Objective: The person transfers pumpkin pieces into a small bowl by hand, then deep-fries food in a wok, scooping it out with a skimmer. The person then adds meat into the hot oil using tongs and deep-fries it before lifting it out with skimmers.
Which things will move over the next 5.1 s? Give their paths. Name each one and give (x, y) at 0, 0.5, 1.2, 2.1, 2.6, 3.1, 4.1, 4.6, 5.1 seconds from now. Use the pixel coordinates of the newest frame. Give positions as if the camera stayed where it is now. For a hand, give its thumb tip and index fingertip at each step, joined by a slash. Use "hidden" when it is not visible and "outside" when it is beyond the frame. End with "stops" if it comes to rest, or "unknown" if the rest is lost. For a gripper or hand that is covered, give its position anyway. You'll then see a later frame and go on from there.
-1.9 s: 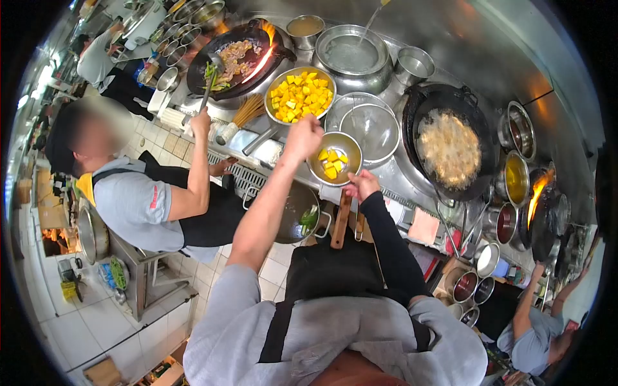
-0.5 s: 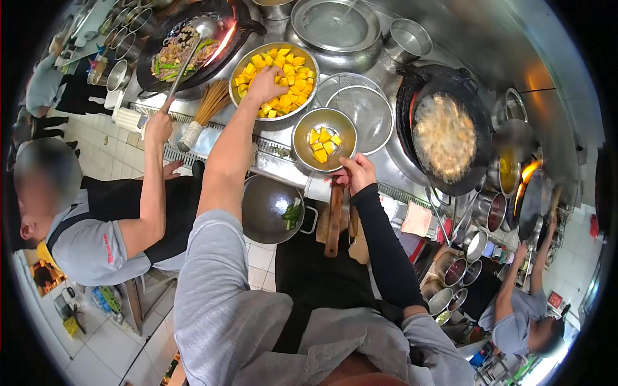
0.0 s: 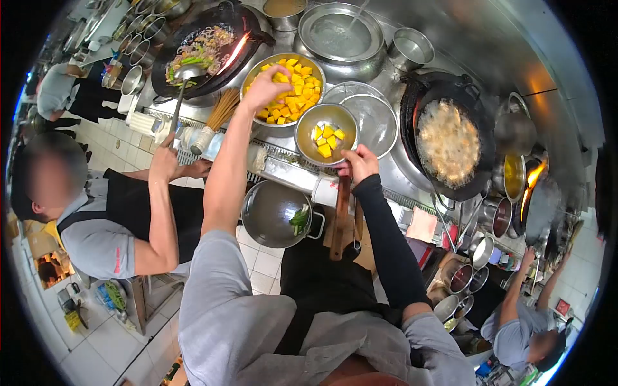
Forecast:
small steel bowl: (326, 134) (330, 137) (351, 139) (348, 150) (348, 175) (361, 174) (399, 288) (349, 334) (350, 331)
handful of yellow pumpkin pieces: (280, 78) (333, 133) (351, 136) (348, 147) (351, 190) (353, 179) (400, 286) (349, 333) hidden
left hand: (293, 85)/(290, 79) (289, 105)/(283, 97) (272, 94)/(270, 90) (347, 140)/(345, 130) (357, 180)/(353, 170) (296, 98)/(279, 89) (389, 268)/(389, 263) (378, 309)/(378, 304) (360, 303)/(360, 298)
right hand: (344, 150)/(350, 156) (347, 158)/(349, 158) (364, 159)/(366, 163) (358, 168)/(361, 173) (359, 191)/(364, 198) (371, 193)/(374, 199) (393, 302)/(394, 299) (342, 334)/(340, 333) (346, 334)/(346, 330)

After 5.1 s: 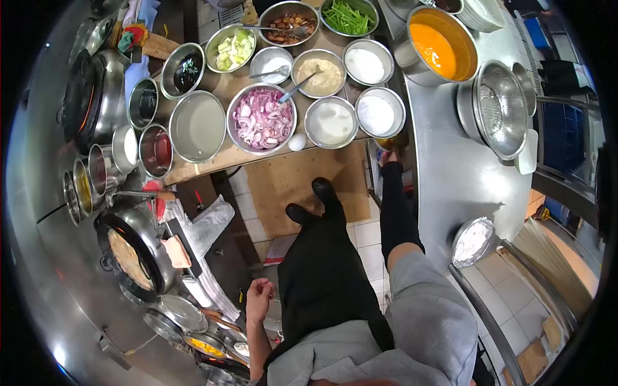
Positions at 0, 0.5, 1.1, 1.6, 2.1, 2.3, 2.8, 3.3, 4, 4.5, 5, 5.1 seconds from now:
small mesh skimmer with wooden handle: (183, 312) (183, 312) (183, 312) (183, 312) (183, 312) (181, 311) (115, 285) (120, 250) (114, 255) (104, 258) (119, 265) (120, 264)
left hand: (269, 284)/(267, 281) (268, 280)/(266, 279) (209, 244)/(210, 243) (202, 249)/(206, 242) (235, 252)/(237, 248) (258, 276)/(259, 274) (309, 289)/(307, 285) (288, 307)/(287, 304) (300, 298)/(299, 294) (296, 298)/(294, 293) (300, 290)/(299, 285) (293, 295)/(293, 291)
right hand: (394, 146)/(389, 147) (388, 121)/(385, 122) (270, 219)/(272, 209) (205, 254)/(213, 250) (220, 309)/(216, 302) (207, 324)/(219, 321) (134, 294)/(121, 289) (134, 265)/(134, 263) (127, 263)/(128, 259) (120, 263)/(110, 257) (138, 277)/(131, 269) (134, 279)/(130, 272)

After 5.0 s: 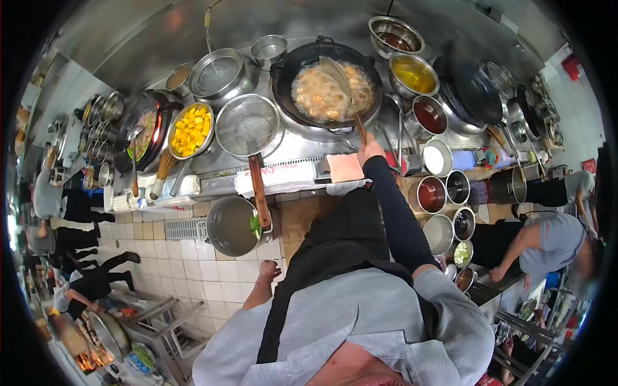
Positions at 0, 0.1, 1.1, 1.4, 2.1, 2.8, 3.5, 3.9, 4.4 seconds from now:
small mesh skimmer with wooden handle: (336, 77) (337, 81) (344, 90) (336, 76) (333, 76) (335, 80) (325, 70) (311, 83) (323, 73)
left hand: (276, 264)/(277, 262) (273, 259)/(274, 258) (272, 246)/(274, 245) (274, 250)/(276, 249) (277, 273)/(279, 272) (266, 264)/(266, 263) (256, 247)/(258, 247) (259, 254)/(262, 253) (256, 249)/(258, 247)
right hand: (363, 146)/(368, 137) (365, 144)/(368, 137) (385, 158)/(381, 153) (382, 136)/(381, 127) (371, 143)/(377, 129) (359, 132)/(360, 132) (353, 126)/(354, 125) (340, 143)/(339, 137) (350, 147)/(356, 131)

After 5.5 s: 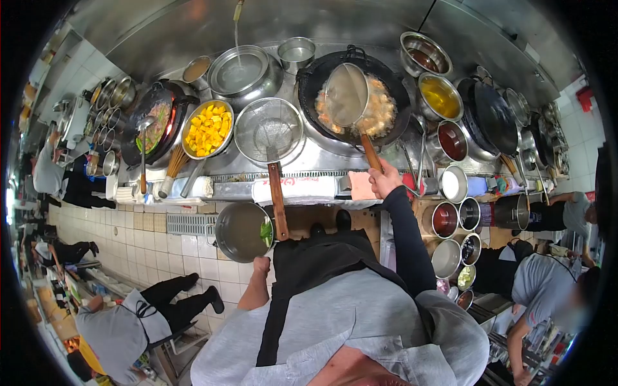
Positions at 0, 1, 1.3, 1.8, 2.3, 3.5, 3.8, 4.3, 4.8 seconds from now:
small mesh skimmer with wooden handle: (347, 95) (346, 84) (348, 85) (350, 83) (341, 88) (397, 103) (371, 103) (376, 104) (378, 90)
left hand: (267, 259)/(268, 259) (261, 245)/(263, 247) (268, 272)/(268, 271) (265, 254)/(267, 255) (265, 255)/(267, 255) (264, 229)/(270, 230) (267, 261)/(267, 263) (266, 260)/(268, 263) (264, 249)/(266, 252)
right hand: (370, 170)/(370, 159) (359, 163)/(365, 149) (358, 157)/(361, 148) (356, 152)/(358, 145) (351, 158)/(354, 153) (393, 161)/(394, 163) (391, 160)/(391, 159) (408, 181)/(405, 177) (407, 156)/(407, 150)

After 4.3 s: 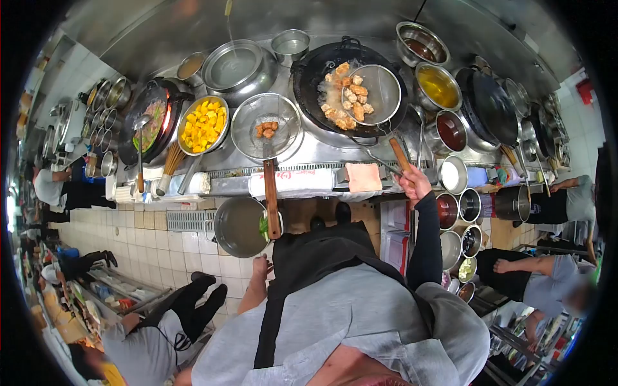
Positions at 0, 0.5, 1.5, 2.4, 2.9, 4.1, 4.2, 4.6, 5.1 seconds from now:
small mesh skimmer with wooden handle: (372, 95) (373, 80) (355, 74) (355, 77) (351, 70) (305, 84) (295, 88) (311, 69) (341, 87)
right hand: (405, 172)/(403, 168) (405, 147)/(404, 140) (390, 130)/(390, 124) (380, 136)/(381, 134) (377, 130)/(377, 123) (351, 161)/(349, 152) (345, 166)/(344, 152) (351, 157)/(357, 141) (372, 163)/(378, 148)

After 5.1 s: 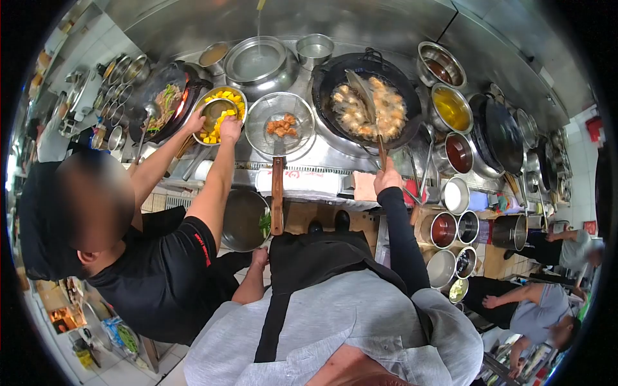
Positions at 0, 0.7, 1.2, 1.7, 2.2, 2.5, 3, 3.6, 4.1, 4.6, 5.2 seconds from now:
small mesh skimmer with wooden handle: (361, 96) (372, 99) (354, 88) (355, 83) (376, 115) (362, 103) (370, 78) (415, 89) (400, 96) (360, 90) (337, 93)
right hand: (381, 173)/(389, 160) (392, 173)/(390, 167) (380, 167)/(380, 156) (377, 156)/(376, 151) (387, 196)/(386, 189) (383, 186)/(383, 174) (378, 168)/(388, 155) (422, 158)/(427, 149) (414, 161)/(414, 160) (389, 170)/(388, 161) (372, 184)/(378, 168)

